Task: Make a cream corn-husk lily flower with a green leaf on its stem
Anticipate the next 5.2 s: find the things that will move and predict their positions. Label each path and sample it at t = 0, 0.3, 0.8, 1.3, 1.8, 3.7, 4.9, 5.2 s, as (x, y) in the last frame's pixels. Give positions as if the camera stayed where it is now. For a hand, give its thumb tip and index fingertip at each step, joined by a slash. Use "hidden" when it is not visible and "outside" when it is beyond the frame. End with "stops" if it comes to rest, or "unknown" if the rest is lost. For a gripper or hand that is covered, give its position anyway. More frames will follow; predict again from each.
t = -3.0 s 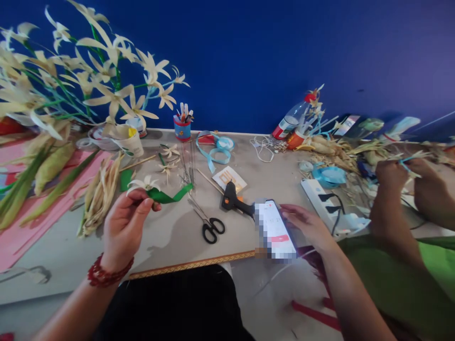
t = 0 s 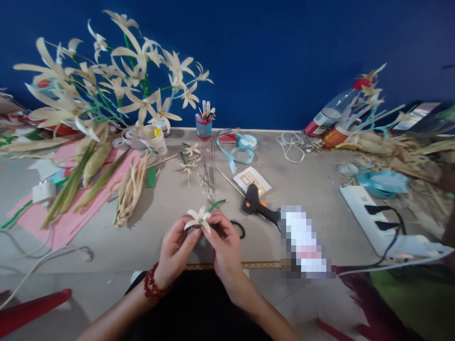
left hand: (198, 230)/(200, 227) (195, 225)/(195, 222) (196, 222)/(194, 221) (195, 221)/(193, 220) (194, 221)/(192, 220) (196, 223)/(200, 216) (197, 219)/(199, 218) (195, 220)/(198, 220)

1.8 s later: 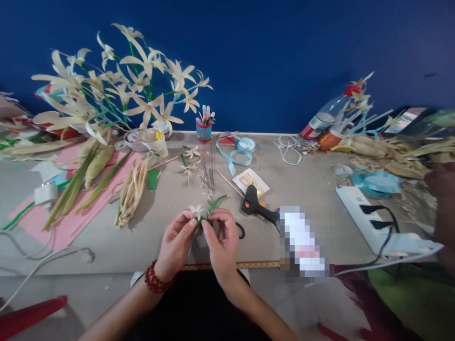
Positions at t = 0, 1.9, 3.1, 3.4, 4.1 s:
left hand: (195, 220)/(193, 220) (197, 222)/(201, 215) (199, 218)/(200, 217) stops

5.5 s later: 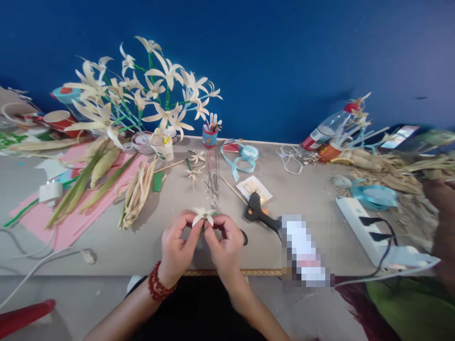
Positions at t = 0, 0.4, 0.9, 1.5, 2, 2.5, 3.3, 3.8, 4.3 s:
cream corn-husk lily with green ribbon: (204, 217) (202, 216) (199, 216) (198, 216) (198, 218) stops
left hand: (200, 222)/(203, 225) (198, 221)/(200, 220) (197, 218)/(197, 221) (198, 220)/(198, 220) (198, 220)/(197, 221) (198, 220)/(198, 221) (194, 221)/(192, 222) (196, 221)/(196, 224) (193, 223)/(192, 223)

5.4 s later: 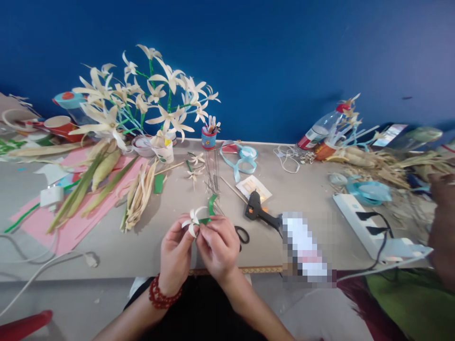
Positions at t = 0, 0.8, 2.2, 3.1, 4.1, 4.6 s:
cream corn-husk lily with green ribbon: (195, 222) (193, 227) (174, 232) (179, 230) (183, 228) (187, 226)
black hot glue gun: (257, 209) (257, 209) (257, 208) (251, 199) (256, 195) (260, 208)
left hand: (197, 226)/(194, 222) (194, 230)/(193, 228) (181, 233)/(182, 236) (183, 230)/(186, 233) (188, 229)/(189, 234) (191, 226)/(193, 232)
right hand: (200, 229)/(196, 232) (202, 238)/(201, 235) (264, 219)/(264, 205) (254, 210)/(255, 202) (254, 206)/(254, 197) (261, 214)/(248, 216)

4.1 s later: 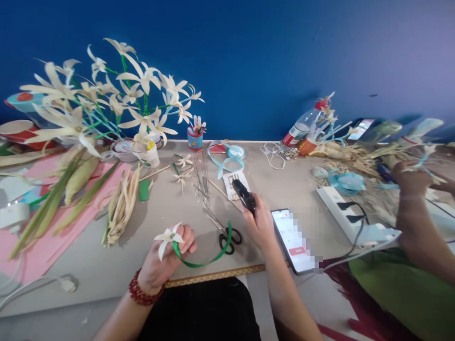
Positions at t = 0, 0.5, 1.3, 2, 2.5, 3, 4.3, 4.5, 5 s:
cream corn-husk lily with green ribbon: (170, 239) (175, 236) (175, 228) stops
black hot glue gun: (245, 196) (248, 210) (205, 249) (203, 250) stops
left hand: (175, 240)/(178, 244) (179, 235)/(182, 241) (179, 229)/(180, 231) (179, 228)/(178, 229) (181, 228)/(180, 230) (181, 227)/(178, 231) stops
right hand: (244, 207)/(244, 197) (250, 215)/(238, 218) (208, 258)/(206, 256) (205, 259)/(204, 256) stops

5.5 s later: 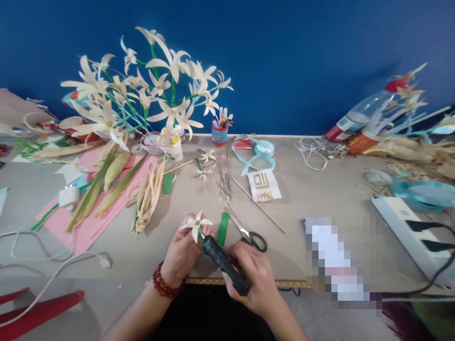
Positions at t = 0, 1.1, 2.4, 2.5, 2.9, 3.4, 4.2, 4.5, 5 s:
black hot glue gun: (225, 263) (264, 203) (269, 208) stops
left hand: (202, 226)/(195, 229) (198, 227)/(196, 229) (199, 233)/(201, 229) (200, 233)/(201, 227) (201, 232)/(201, 230) (201, 230)/(202, 232) (199, 236)/(197, 228) (199, 238)/(198, 235) (200, 237)/(196, 239)
right hand: (226, 270)/(225, 264) (272, 216)/(274, 203) (203, 239)/(203, 238) (204, 238)/(203, 239) (206, 238)/(204, 237) (207, 236)/(205, 235) (207, 236)/(209, 231) (207, 238)/(210, 237) (206, 239)/(210, 237)

